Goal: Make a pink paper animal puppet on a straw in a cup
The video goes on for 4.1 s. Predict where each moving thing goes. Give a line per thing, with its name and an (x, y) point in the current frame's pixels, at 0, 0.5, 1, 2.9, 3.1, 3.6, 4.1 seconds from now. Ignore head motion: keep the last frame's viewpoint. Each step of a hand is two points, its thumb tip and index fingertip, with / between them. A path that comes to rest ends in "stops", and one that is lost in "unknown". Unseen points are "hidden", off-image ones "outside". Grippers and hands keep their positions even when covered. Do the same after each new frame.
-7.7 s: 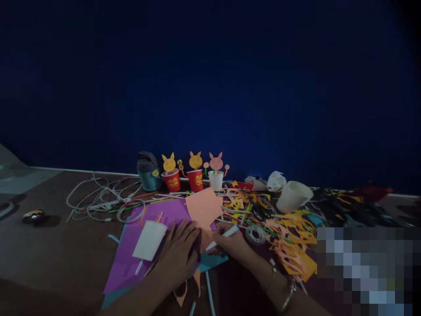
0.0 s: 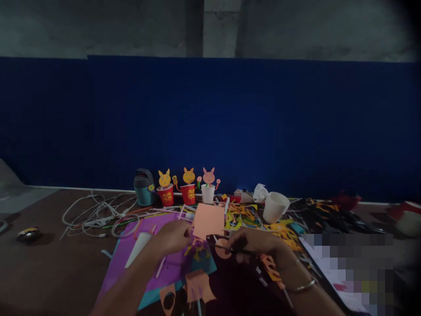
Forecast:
black scissors: (229, 243) (225, 224) (225, 226) (216, 228) stops
left hand: (193, 246)/(191, 245) (211, 234)/(204, 230) (207, 218)/(205, 221) (209, 222)/(205, 228) (208, 222)/(207, 225) stops
right hand: (237, 262)/(227, 254) (221, 236)/(220, 221) (216, 225)/(218, 223) (207, 237)/(212, 236) stops

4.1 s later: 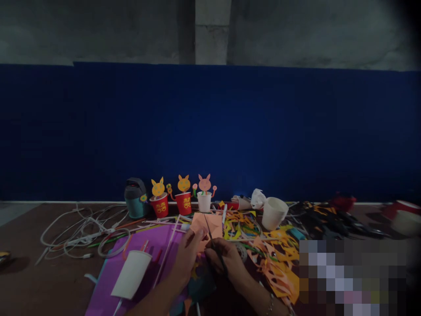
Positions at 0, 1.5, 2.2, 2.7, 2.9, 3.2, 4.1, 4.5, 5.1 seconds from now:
black scissors: (212, 241) (212, 243) (212, 241) (212, 241) (213, 241) (213, 242) (213, 243) (213, 243) (220, 236)
right hand: (203, 251)/(207, 251) (204, 254)/(208, 255) (206, 251)/(207, 252) (205, 250)/(208, 252) (206, 250)/(208, 252) (206, 252)/(209, 252) (206, 254)/(211, 256) (205, 255)/(209, 256) (213, 241)/(213, 236)

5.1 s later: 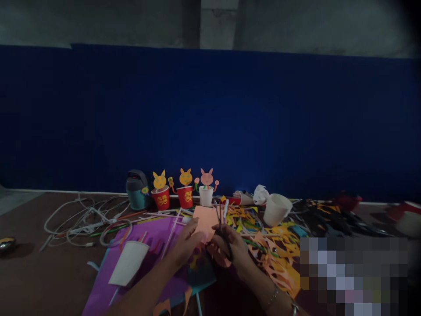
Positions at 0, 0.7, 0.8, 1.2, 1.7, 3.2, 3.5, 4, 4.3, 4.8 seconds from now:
black scissors: (222, 231) (227, 231) (227, 231) (213, 236) (213, 238) stops
small pink paper piece: (207, 231) (214, 230) (214, 228) (202, 218) (202, 234) (203, 232) stops
left hand: (204, 234)/(206, 232) (211, 233)/(210, 232) (213, 234)/(212, 232) (203, 223)/(203, 221) (205, 227)/(204, 226) (204, 229)/(203, 225) (204, 229)/(203, 226) (205, 230)/(204, 227) (206, 232)/(203, 230) (204, 226)/(203, 230)
right hand: (215, 235)/(215, 230) (216, 235)/(222, 226) (216, 235)/(222, 227) (206, 246)/(208, 243) (206, 248)/(208, 247) (206, 252)/(209, 252) (205, 251)/(209, 252) (206, 252)/(209, 253) (204, 253)/(208, 254) (206, 248)/(210, 250)

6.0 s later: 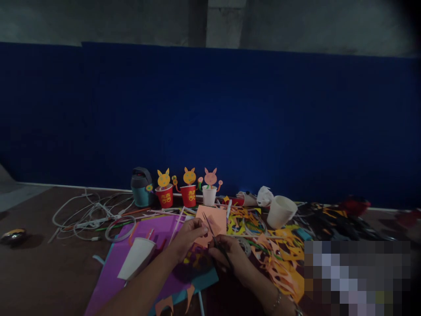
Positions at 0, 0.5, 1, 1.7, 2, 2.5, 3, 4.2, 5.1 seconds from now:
black scissors: (214, 239) (215, 240) (216, 240) (217, 240) (217, 240) (221, 234) (229, 231) (216, 236) (217, 236)
right hand: (208, 250)/(211, 251) (209, 250)/(212, 250) (210, 249)/(214, 250) (210, 250)/(215, 252) (211, 251)/(214, 252) (214, 242)/(216, 241) (220, 236)/(224, 229) (208, 248)/(210, 245) (210, 244)/(211, 243)

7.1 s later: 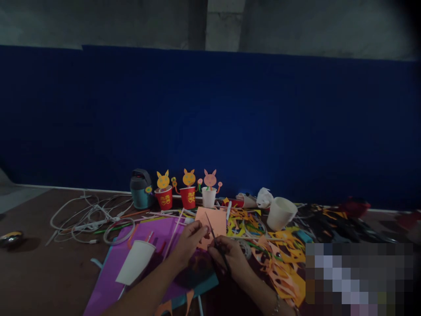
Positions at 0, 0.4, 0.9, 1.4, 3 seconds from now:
left hand: (208, 227)/(207, 236) (209, 229)/(207, 237) (208, 228)/(206, 237) (208, 230)/(207, 239) (203, 233)/(198, 240)

